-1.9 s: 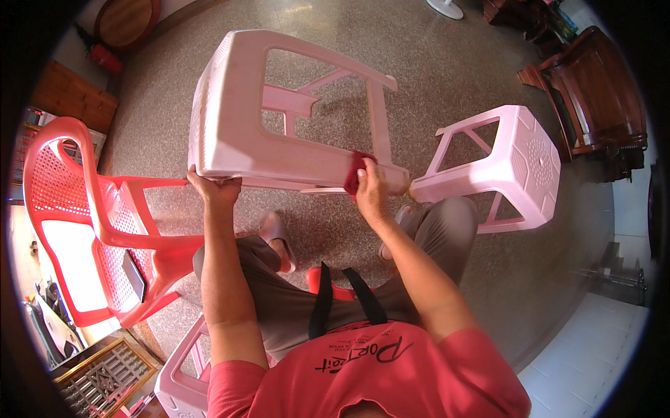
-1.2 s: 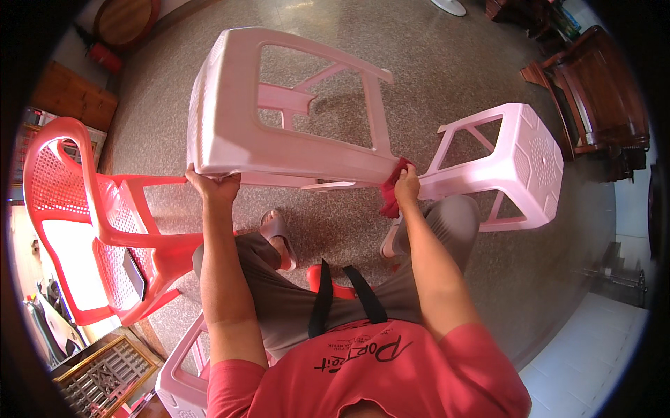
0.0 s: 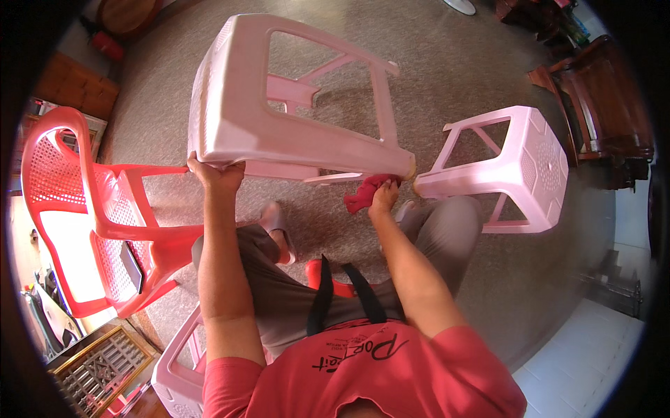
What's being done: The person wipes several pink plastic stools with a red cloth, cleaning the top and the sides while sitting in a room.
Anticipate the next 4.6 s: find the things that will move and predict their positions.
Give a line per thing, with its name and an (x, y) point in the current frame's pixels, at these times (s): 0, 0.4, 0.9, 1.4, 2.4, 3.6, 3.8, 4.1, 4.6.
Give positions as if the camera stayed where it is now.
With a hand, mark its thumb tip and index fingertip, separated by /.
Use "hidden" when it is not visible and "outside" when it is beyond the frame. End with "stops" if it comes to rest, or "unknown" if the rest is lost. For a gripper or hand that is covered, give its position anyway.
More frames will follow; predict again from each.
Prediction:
red cloth: (368, 191) (381, 190) (359, 184) (285, 179) (346, 144) (400, 182) (396, 188) stops
right hand: (389, 178)/(386, 177) (391, 178)/(393, 177) (365, 173)/(370, 169) (290, 164)/(292, 169) (337, 151)/(349, 138) (403, 168)/(410, 165) (401, 171)/(407, 170) stops

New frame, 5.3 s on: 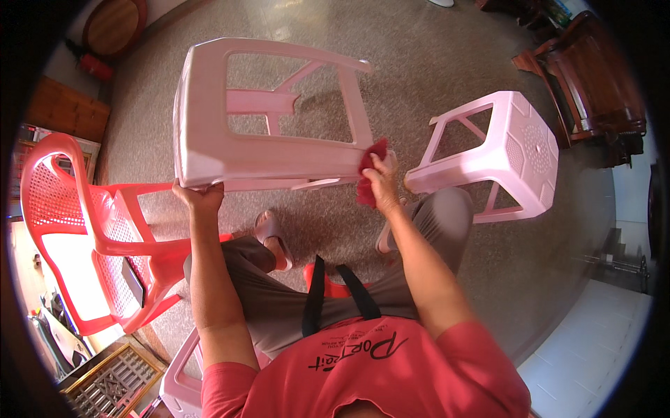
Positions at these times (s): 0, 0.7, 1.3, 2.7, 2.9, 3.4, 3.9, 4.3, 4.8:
red cloth: (371, 170) (382, 166) (384, 172) (368, 198) (381, 184) (372, 195) (384, 182) (384, 191) (381, 199)
right hand: (368, 169)/(373, 152) (386, 162)/(391, 151) (384, 172)/(390, 158) (391, 179)/(390, 174) (387, 175)/(392, 161) (384, 178)/(395, 162) (395, 170)/(403, 163) (390, 176)/(394, 174) (389, 178)/(395, 181)

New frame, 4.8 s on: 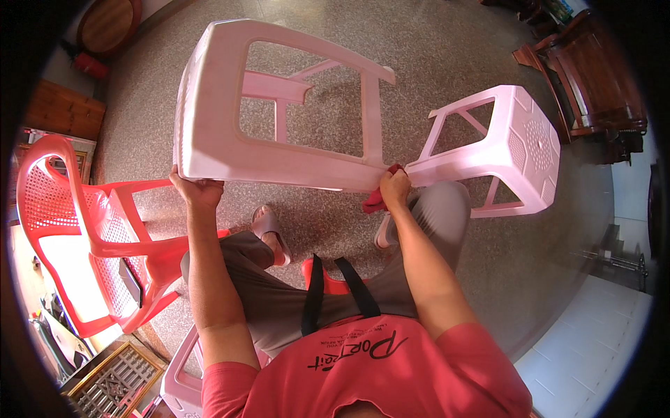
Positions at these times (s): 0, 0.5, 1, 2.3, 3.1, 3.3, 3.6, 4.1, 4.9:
pink plastic stool: (280, 111) (278, 109) (271, 110) (269, 110) (262, 110) (271, 104) (266, 106) stops
red cloth: (380, 193) (383, 190) (384, 184) (299, 141) (369, 163) (354, 188) (361, 176) (356, 179) (291, 190)
left hand: (180, 163)/(192, 154) (180, 163)/(196, 148) (173, 169)/(192, 152) (170, 175)/(189, 155) (170, 176)/(188, 157) (177, 166)/(196, 149) (173, 170)/(191, 151) stops
right hand: (388, 172)/(394, 175) (391, 171)/(391, 173) (391, 169)/(393, 158) (295, 165)/(294, 141) (369, 165)/(381, 149) (370, 176)/(375, 162) (368, 171)/(374, 152) (364, 173)/(374, 157) (297, 191)/(288, 167)

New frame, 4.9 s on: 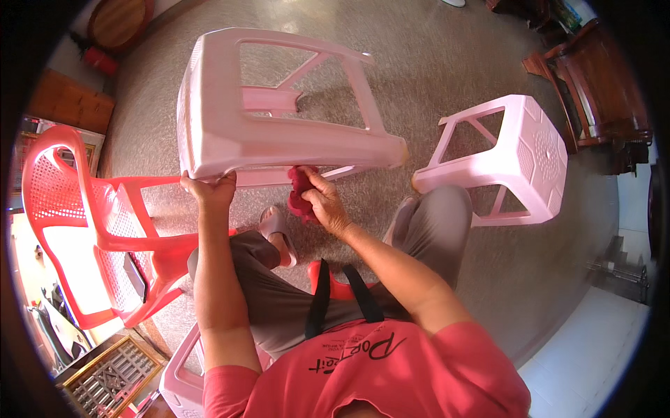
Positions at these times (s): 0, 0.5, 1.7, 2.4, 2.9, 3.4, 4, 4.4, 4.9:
pink plastic stool: (278, 109) (262, 113) (258, 114) (262, 113) (260, 113) (260, 110) (257, 112) (257, 113) (250, 118)
red cloth: (301, 192) (346, 191) (371, 145) (314, 117) (252, 138) (356, 146) (384, 156) (354, 174) (331, 179)
left hand: (182, 171)/(202, 151) (188, 167)/(210, 147) (188, 168)/(214, 153) (189, 167)/(211, 150) (190, 164)/(214, 145) (189, 166)/(215, 151) (189, 166)/(213, 150) (194, 164)/(219, 148) (189, 168)/(215, 154)
right hand: (307, 193)/(299, 170) (367, 184)/(345, 174) (370, 139)/(373, 123) (299, 143)/(306, 129) (251, 158)/(242, 119) (353, 158)/(362, 128) (384, 162)/(397, 138) (366, 161)/(375, 154) (345, 164)/(342, 169)

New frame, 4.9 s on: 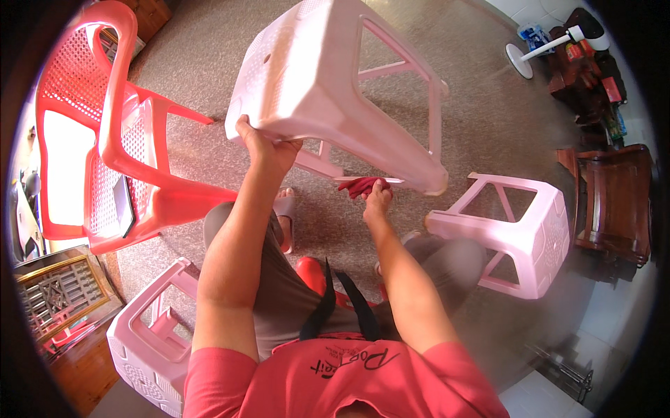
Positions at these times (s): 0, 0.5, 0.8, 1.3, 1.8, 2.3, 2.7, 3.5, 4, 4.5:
pink plastic stool: (330, 96) (332, 96) (336, 96) (349, 96) (371, 115) (390, 140) (397, 152) (389, 156) (387, 159) (381, 152)
red cloth: (361, 186) (342, 185) (341, 182) (345, 103) (381, 138) (445, 176) (442, 205) (438, 207) (360, 168) (409, 132)
left hand: (243, 114)/(273, 112) (243, 115)/(273, 114) (253, 110)/(284, 105) (265, 104)/(304, 92) (287, 106)/(325, 103) (324, 111)/(348, 110) (334, 129)/(348, 136) (315, 130)/(333, 127) (301, 127)/(334, 118) (312, 124)/(331, 124)
right hand: (381, 178)/(375, 181) (359, 181)/(353, 181) (377, 196)/(363, 183) (318, 126)/(366, 83) (398, 115)/(446, 95) (471, 163)/(489, 156) (457, 199)/(475, 193) (433, 199)/(465, 189) (312, 161)/(317, 121) (411, 93)/(423, 73)

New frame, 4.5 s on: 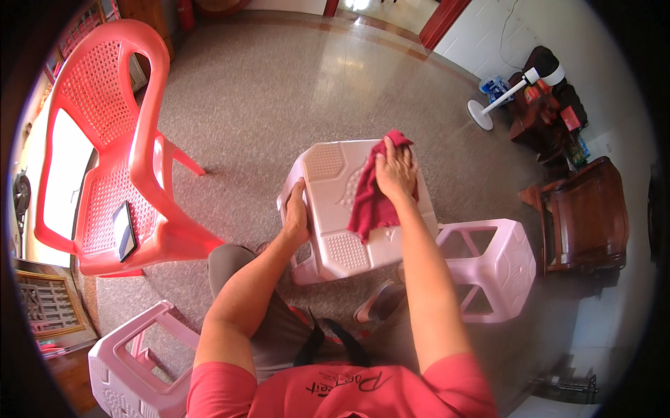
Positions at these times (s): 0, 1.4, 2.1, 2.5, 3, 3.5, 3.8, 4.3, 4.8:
red cloth: (379, 188) (393, 183) (428, 231) (390, 229) (355, 201) (416, 211) (420, 216) (420, 230) (414, 234)
left hand: (299, 182)/(314, 184) (302, 180)/(318, 186) (300, 180)/(316, 183) (299, 179)/(316, 182) (300, 176)/(319, 175) (300, 179)/(315, 185) (302, 174)/(321, 180) (298, 167)/(318, 168) (295, 166)/(311, 171)
right hand: (380, 156)/(390, 138) (375, 150)/(383, 134) (425, 228)/(444, 219) (364, 255)/(374, 233) (319, 200)/(319, 176) (411, 188)/(421, 170) (419, 200)/(433, 186) (428, 204)/(437, 200) (428, 204)/(432, 209)

